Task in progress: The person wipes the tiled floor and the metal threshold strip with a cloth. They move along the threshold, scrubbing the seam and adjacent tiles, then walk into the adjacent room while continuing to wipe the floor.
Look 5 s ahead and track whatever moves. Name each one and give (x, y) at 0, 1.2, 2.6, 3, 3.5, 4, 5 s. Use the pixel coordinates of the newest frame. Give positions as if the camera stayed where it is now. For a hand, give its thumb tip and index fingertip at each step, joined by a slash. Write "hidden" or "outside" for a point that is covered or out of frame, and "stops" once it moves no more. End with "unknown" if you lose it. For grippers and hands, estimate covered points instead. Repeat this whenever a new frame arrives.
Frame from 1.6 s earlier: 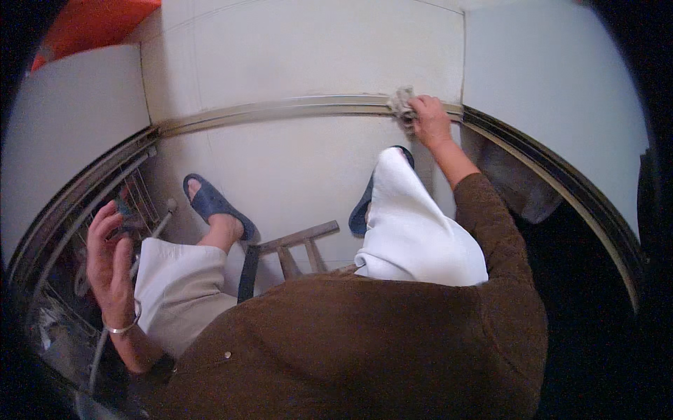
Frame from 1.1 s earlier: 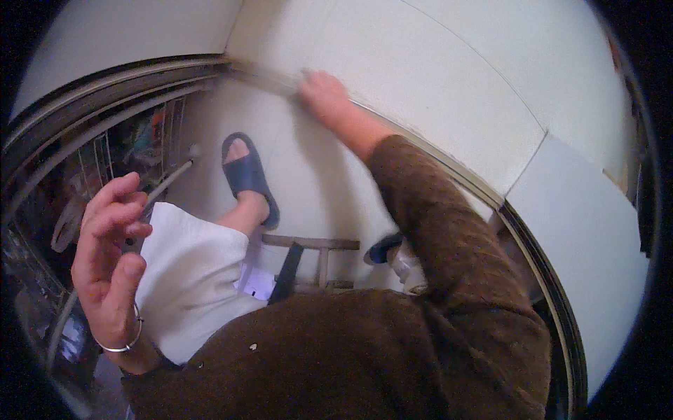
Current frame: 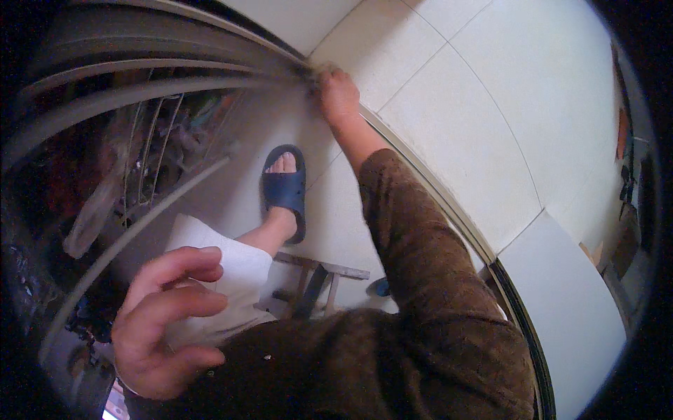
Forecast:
grey cleaning cloth: (320, 80) (344, 111) (324, 88) (325, 87) (341, 93) (366, 82) (397, 38)
left hand: (240, 372)/(216, 302) (257, 368)/(247, 313) (254, 394)/(246, 336) (256, 379)/(251, 322) (242, 386)/(230, 326) (256, 369)/(248, 313) (244, 337)/(245, 288)
right hand: (317, 93)/(323, 83) (348, 122)/(352, 113) (330, 91)/(327, 85) (331, 91)/(326, 82) (341, 68)/(343, 58) (328, 87)/(325, 84) (403, 46)/(400, 32)

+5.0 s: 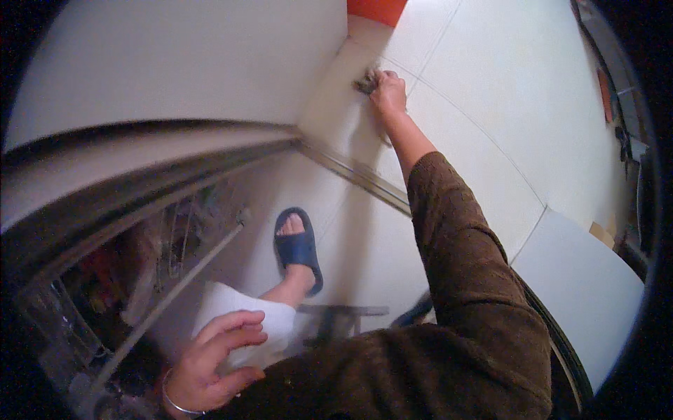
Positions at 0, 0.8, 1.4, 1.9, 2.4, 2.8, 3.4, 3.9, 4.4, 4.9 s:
grey cleaning cloth: (369, 82) (352, 51) (366, 97) (391, 152) (481, 245) (380, 186) (420, 225) (355, 190) (392, 218) (384, 257)
left hand: (263, 377)/(259, 339) (252, 359)/(247, 321) (266, 371)/(255, 331) (287, 376)/(291, 337) (321, 397)/(337, 365) (310, 408)/(313, 370) (296, 407)/(296, 369) (294, 409)/(291, 368) (305, 407)/(312, 371) (325, 402)/(333, 366)
right hand: (376, 89)/(370, 76) (342, 56)/(345, 52) (330, 96)/(325, 84) (364, 178)/(359, 169) (486, 246)/(485, 241) (345, 190)/(335, 177) (415, 243)/(410, 225) (335, 200)/(325, 182) (385, 232)/(378, 211) (381, 281)/(378, 279)

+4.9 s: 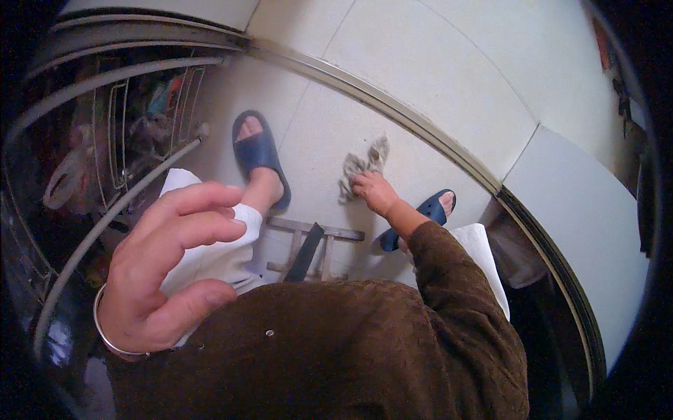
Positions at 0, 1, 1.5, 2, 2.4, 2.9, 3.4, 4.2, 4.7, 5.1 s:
grey cleaning cloth: (364, 166) (339, 148) (387, 199) (495, 217) (477, 178) (407, 139) (484, 188) (489, 182) (418, 169) (486, 215)
left hand: (231, 298)/(235, 231) (213, 316)/(213, 273) (282, 247)/(291, 208) (387, 250)/(393, 218) (270, 192)/(283, 163) (313, 230)/(326, 186) (317, 231)/(319, 188) (329, 221)/(329, 183) (393, 231)/(398, 194) (421, 187)/(416, 161)
right hand: (362, 194)/(358, 192) (352, 157)/(347, 152) (397, 203)/(399, 188) (502, 231)/(508, 211) (483, 180)/(488, 175) (395, 133)/(396, 128) (481, 195)/(485, 192) (501, 179)/(507, 177) (424, 168)/(426, 163) (486, 222)/(490, 212)

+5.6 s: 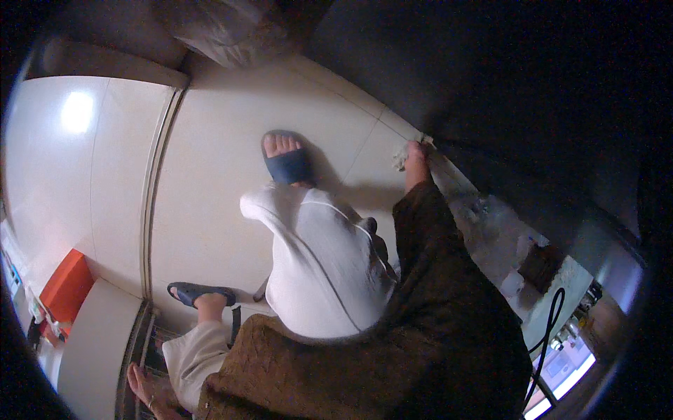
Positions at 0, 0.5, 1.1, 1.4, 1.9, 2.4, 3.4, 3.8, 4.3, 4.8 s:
grey cleaning cloth: (404, 156) (400, 142) (347, 85) (320, 74) (305, 65) (398, 131) (418, 131) (343, 102) (346, 115) (346, 115)
left hand: (132, 367)/(132, 363) (166, 395)/(167, 389) (173, 398)/(174, 392) (174, 397)/(177, 392) (174, 390)/(179, 387) (170, 394)/(176, 394) (161, 389)/(166, 385) (159, 386)/(164, 383) (165, 397)/(169, 392) (161, 393)/(168, 388)
right hand: (408, 151)/(414, 140) (397, 151)/(401, 132) (325, 104)/(336, 80) (308, 103)/(303, 79) (286, 77)/(282, 63) (386, 141)/(389, 122) (398, 137)/(409, 117) (333, 138)/(328, 118) (418, 133)/(422, 120) (424, 131)/(426, 120)

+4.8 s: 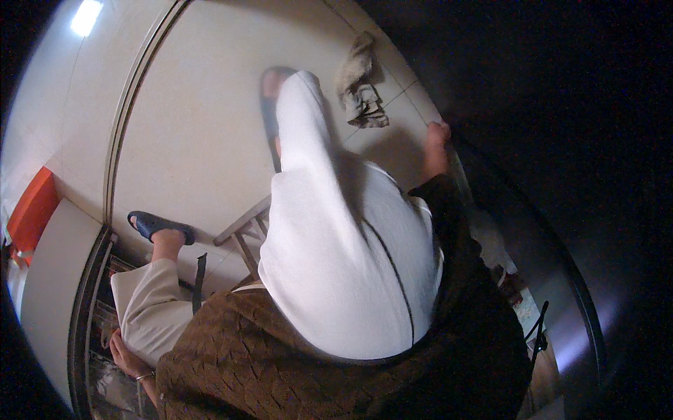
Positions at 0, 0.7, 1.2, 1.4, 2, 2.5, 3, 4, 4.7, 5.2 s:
grey cleaning cloth: (362, 86) (362, 86) (368, 100) (316, 29) (199, 55) (225, 18) (200, 61) (187, 74) (210, 63) (210, 46)
left hand: (113, 336)/(119, 331) (116, 336)/(120, 332) (118, 335)/(122, 329) (124, 338)/(126, 331) (125, 345)/(123, 336) (124, 342)/(123, 333) (126, 345)/(126, 335) stops
right hand: (431, 125)/(437, 115) (381, 98)/(392, 83) (354, 86)/(372, 75) (288, 45)/(294, 24) (182, 78)/(172, 72) (199, 21)/(200, 4) (167, 69)/(169, 58) (156, 66)/(162, 55) (158, 78)/(155, 78) (165, 33)/(163, 31)

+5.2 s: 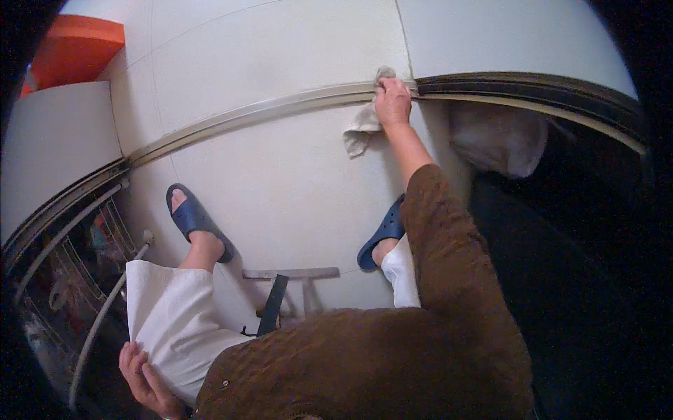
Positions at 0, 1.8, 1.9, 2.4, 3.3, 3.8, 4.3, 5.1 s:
grey cleaning cloth: (366, 118) (325, 98) (282, 107) (256, 126) (218, 135) (149, 139) (288, 93) (128, 91)
left hand: (142, 366)/(139, 353) (151, 383)/(141, 369) (154, 388)/(146, 374) (159, 390)/(153, 380) (157, 383)/(152, 372) (160, 384)/(155, 374) (158, 379)/(150, 368) (138, 97)/(132, 93)
right hand: (382, 89)/(380, 84) (299, 105)/(293, 102) (253, 120)/(247, 117) (262, 118)/(252, 116) (221, 131)/(212, 129) (157, 152)/(145, 145) (310, 104)/(299, 95) (360, 135)/(369, 108)

